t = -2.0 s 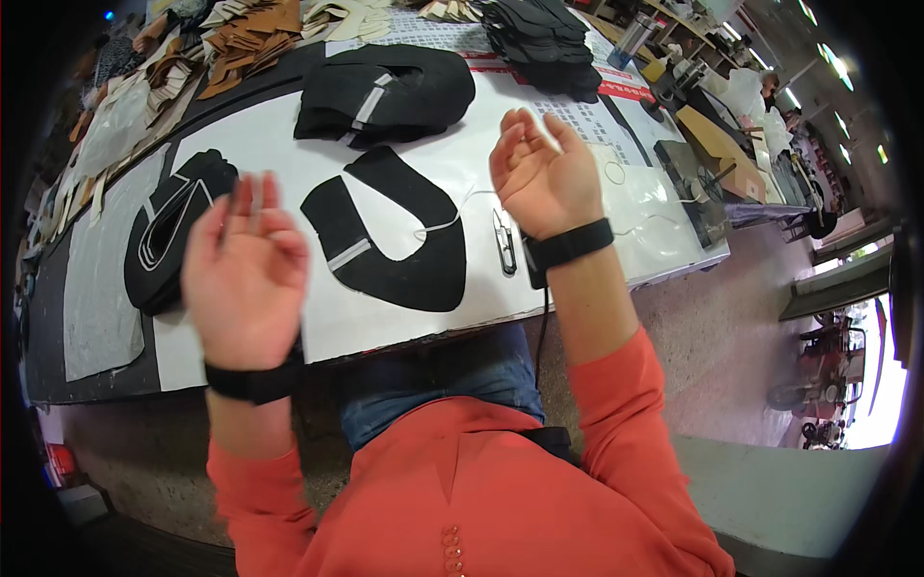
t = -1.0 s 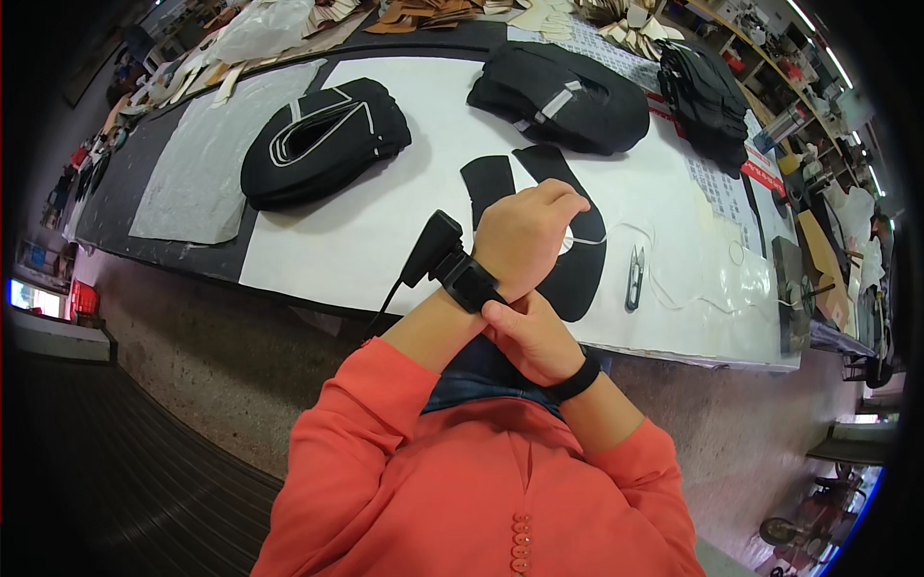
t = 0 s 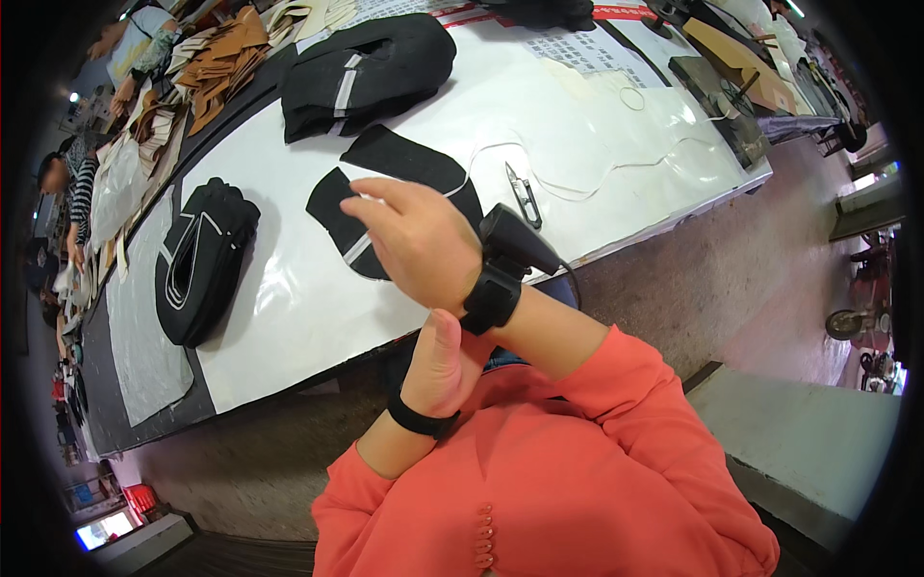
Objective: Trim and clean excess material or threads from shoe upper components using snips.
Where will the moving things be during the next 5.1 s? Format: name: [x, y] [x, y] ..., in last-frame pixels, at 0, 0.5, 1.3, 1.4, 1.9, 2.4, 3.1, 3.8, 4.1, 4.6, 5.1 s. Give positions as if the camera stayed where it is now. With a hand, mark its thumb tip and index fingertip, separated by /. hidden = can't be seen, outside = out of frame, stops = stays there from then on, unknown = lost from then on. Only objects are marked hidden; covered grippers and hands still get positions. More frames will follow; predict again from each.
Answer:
black U-shaped shoe upper: [445, 176] [445, 176] [445, 176] [445, 176] [445, 176] [426, 245] [472, 261] [473, 268] [448, 277] [464, 271] [463, 274]
metal thread snips: [523, 195] [523, 195] [520, 184] [530, 186] [447, 193] [444, 165] [346, 142] [388, 226] [371, 264] [378, 216] [380, 250]
thin white tape strip: [479, 149] [479, 149] [479, 149] [479, 149] [435, 208] [436, 189] [413, 150] [390, 252] [380, 288] [392, 252] [392, 281]
left hand: [426, 308]/[484, 262] [447, 312]/[491, 278] [340, 322]/[339, 306] [346, 321]/[344, 306] [367, 296]/[351, 273] [383, 286]/[358, 253] [416, 333]/[403, 307] [396, 311]/[375, 288] [374, 298]/[368, 300] [388, 321]/[373, 303] [399, 324]/[372, 303]
right hand: [379, 225]/[353, 199] [354, 257]/[347, 231] [531, 202]/[541, 181] [543, 203]/[546, 183] [466, 202]/[460, 188] [444, 177]/[441, 173] [345, 149]/[347, 145] [389, 238]/[393, 232] [376, 280]/[380, 271] [389, 228]/[397, 225] [386, 260]/[391, 252]

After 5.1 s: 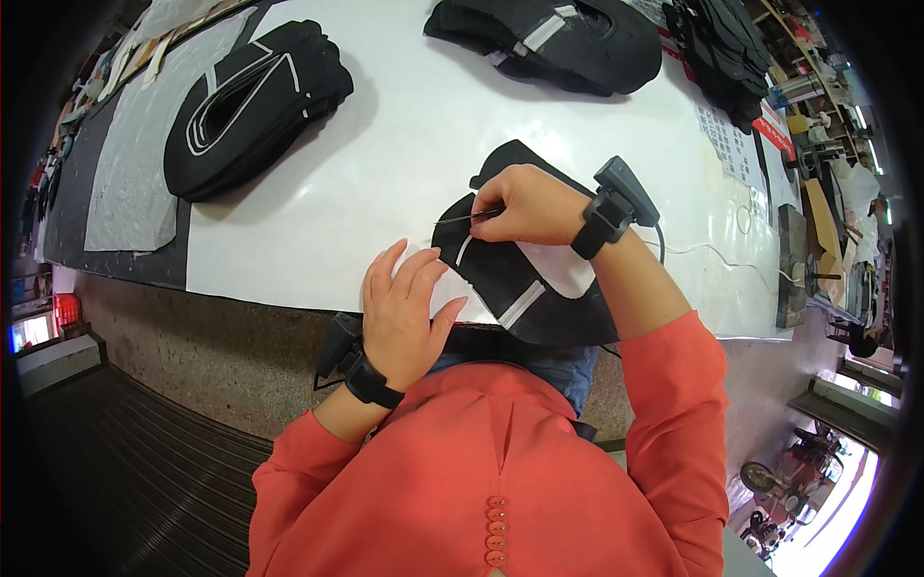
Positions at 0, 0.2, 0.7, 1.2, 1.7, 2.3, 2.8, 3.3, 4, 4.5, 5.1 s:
black U-shaped shoe upper: [577, 314] [580, 316] [581, 315] [577, 315] [576, 317] [619, 272] [617, 278] [616, 276] [621, 261] [613, 250] [616, 246]
metal thread snips: [478, 215] [478, 222] [477, 220] [480, 191] [491, 191] [529, 291] [518, 294] [509, 299] [535, 296] [564, 289] [560, 279]
thin white tape strip: [463, 248] [466, 253] [467, 249] [471, 236] [481, 208] [501, 241] [495, 242] [495, 245] [495, 256] [529, 278] [526, 278]
left hand: [453, 300]/[441, 266] [453, 300]/[441, 266] [460, 303]/[462, 261] [461, 298]/[461, 261] [459, 256]/[474, 238] [456, 252]/[474, 237] [454, 252]/[472, 237] [467, 257]/[482, 225] [457, 293]/[465, 245] [506, 322]/[521, 282] [508, 321]/[521, 285]
right hand: [481, 231]/[484, 222] [483, 236]/[484, 227] [481, 236]/[482, 226] [482, 209]/[485, 197] [500, 211]/[506, 186] [550, 295]/[531, 260] [540, 301]/[525, 268] [525, 304]/[523, 267] [540, 320]/[536, 270] [563, 293]/[576, 289] [556, 287]/[561, 288]

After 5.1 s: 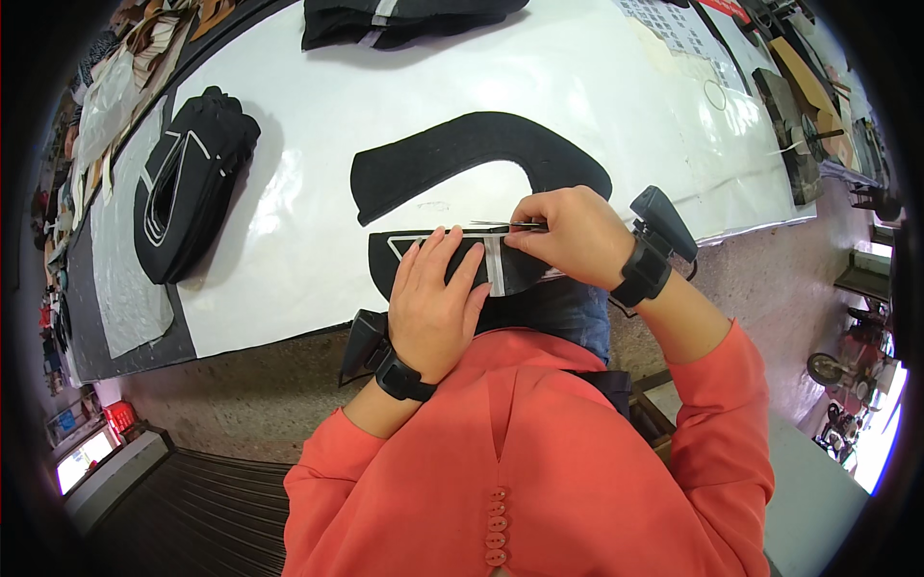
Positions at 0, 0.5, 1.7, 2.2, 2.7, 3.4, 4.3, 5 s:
black U-shaped shoe upper: [566, 169] [566, 170] [566, 171] [564, 161] [556, 154] [563, 231] [557, 261] [550, 269]
metal thread snips: [517, 225] [518, 217] [530, 219] [531, 207] [537, 201] [537, 184] [524, 210] [531, 206]
thin white tape strip: [489, 235] [487, 234] [508, 235] [516, 227] [523, 223] [531, 213] [523, 241] [521, 238]
left hand: [479, 286]/[477, 246] [479, 287]/[477, 246] [498, 283]/[513, 260] [511, 274]/[521, 254] [513, 265]/[531, 247] [520, 261]/[540, 240] [509, 278]/[520, 269] [488, 275]/[507, 262]
right hand: [513, 235]/[524, 234] [512, 233]/[527, 232] [533, 232]/[541, 225] [535, 223]/[546, 214] [541, 217]/[547, 207] [545, 206]/[551, 195] [534, 230]/[537, 218] [533, 226]/[545, 217]

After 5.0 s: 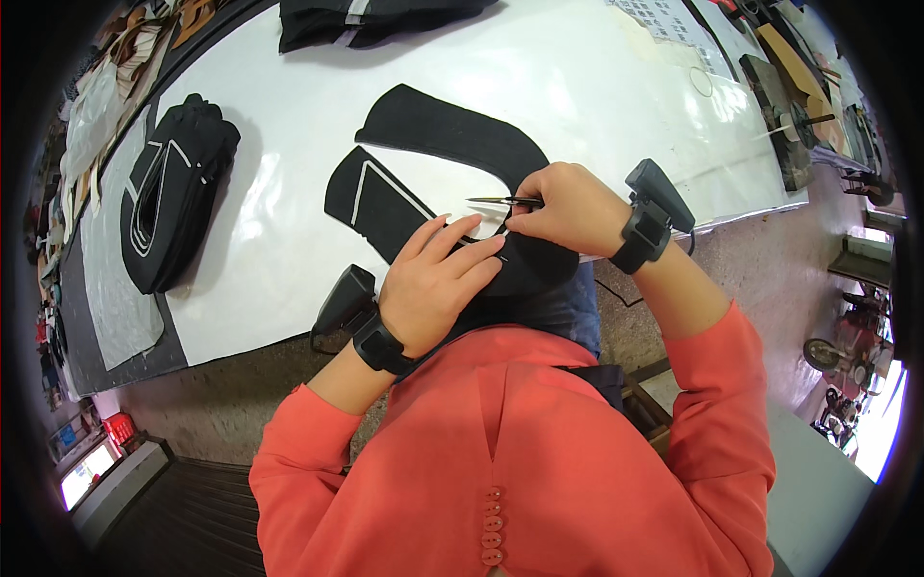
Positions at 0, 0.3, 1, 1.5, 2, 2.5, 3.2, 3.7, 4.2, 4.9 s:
black U-shaped shoe upper: [534, 264] [534, 263] [540, 256] [530, 272] [535, 264] [522, 278] [514, 279] [513, 275] [506, 279] [398, 278]
metal thread snips: [513, 201] [507, 198] [515, 186] [514, 204] [516, 192] [512, 215] [512, 214] [511, 208] [499, 217] [497, 212]
left hand: [471, 272]/[490, 258] [483, 271]/[495, 263] [491, 271]/[507, 252] [490, 277]/[502, 261] [500, 270]/[513, 250] [487, 279]/[500, 262] [486, 282]/[498, 266] [486, 282]/[494, 271] [476, 289]/[490, 274] [479, 292]/[494, 271]
right hand: [516, 221]/[528, 211] [512, 221]/[518, 208] [520, 207]/[527, 195] [519, 223]/[526, 210] [526, 211]/[530, 198] [516, 231]/[522, 219] [517, 229]/[523, 217] [518, 225]/[521, 212] [503, 237]/[516, 230] [494, 232]/[514, 222]

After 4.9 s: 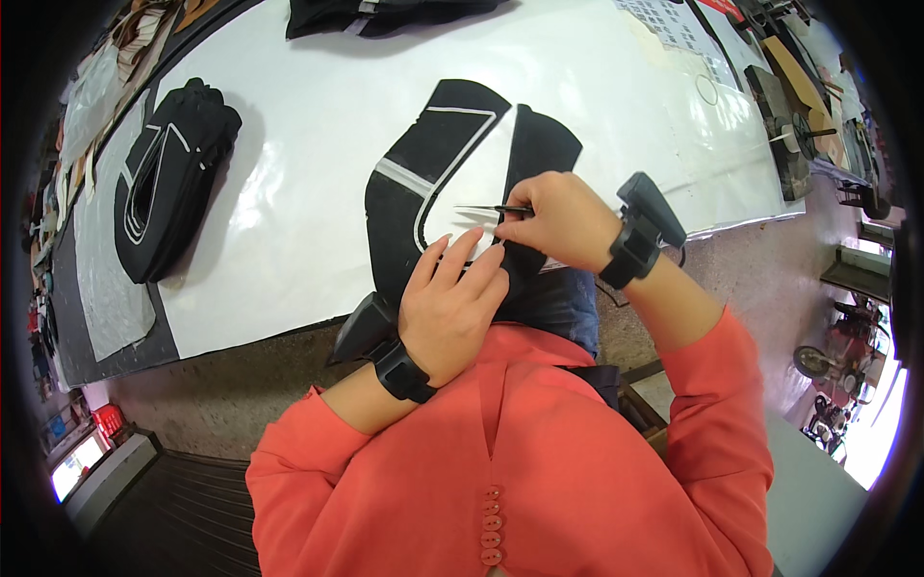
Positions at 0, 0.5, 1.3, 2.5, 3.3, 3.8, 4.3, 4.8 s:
black U-shaped shoe upper: [401, 273] [395, 273] [390, 271] [392, 271] [389, 266] [379, 265] [378, 261] [377, 252]
metal thread snips: [504, 209] [502, 201] [511, 202] [528, 180] [522, 176] [540, 187] [535, 176] [546, 172]
thin white tape strip: [498, 242] [502, 238] [501, 240] [513, 222] [511, 220] [518, 221] [515, 216] [527, 201]
left hand: [484, 290]/[500, 269] [487, 290]/[498, 276] [475, 303]/[493, 282] [488, 293]/[503, 267] [492, 291]/[503, 267] [490, 285]/[500, 271] [498, 280]/[506, 262] [503, 263]/[515, 245]
right hand: [501, 229]/[521, 220] [510, 219]/[515, 204] [514, 216]/[521, 200] [527, 201]/[532, 190] [522, 197]/[532, 184] [536, 207]/[543, 195] [531, 192]/[544, 184] [546, 192]/[553, 185]

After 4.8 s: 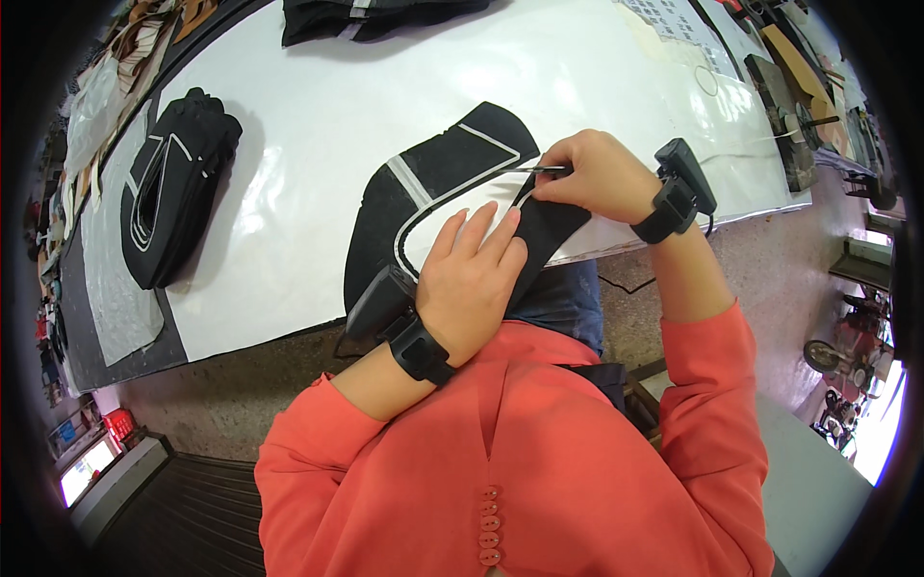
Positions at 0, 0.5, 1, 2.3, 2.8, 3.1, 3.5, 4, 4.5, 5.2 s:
black U-shaped shoe upper: [375, 254] [374, 252] [372, 244] [376, 229] [379, 229] [378, 229] [377, 230] [374, 232] [375, 280] [320, 276]
metal thread snips: [541, 169] [547, 155] [548, 155] [567, 241] [600, 234] [592, 228] [592, 227] [604, 205] [465, 275] [489, 227]
thin white tape strip: [524, 199] [525, 194] [534, 179] [565, 204] [583, 215] [577, 213] [694, 171] stops
left hand: [500, 262]/[512, 243] [503, 261]/[516, 239] [523, 226]/[529, 216] [517, 208]/[546, 188] [540, 230]/[552, 191] [539, 229]/[554, 190] [541, 230]/[553, 191] [507, 255]/[515, 196] [312, 320]/[321, 334] [276, 268]/[274, 256]
right hand: [542, 188]/[549, 182] [541, 175]/[551, 166] [545, 175]/[556, 169] [588, 239]/[572, 211] [587, 244]/[615, 240] [583, 235]/[614, 237] [580, 228]/[609, 231] [586, 209]/[602, 194] [473, 276]/[488, 264] [471, 226]/[497, 230]

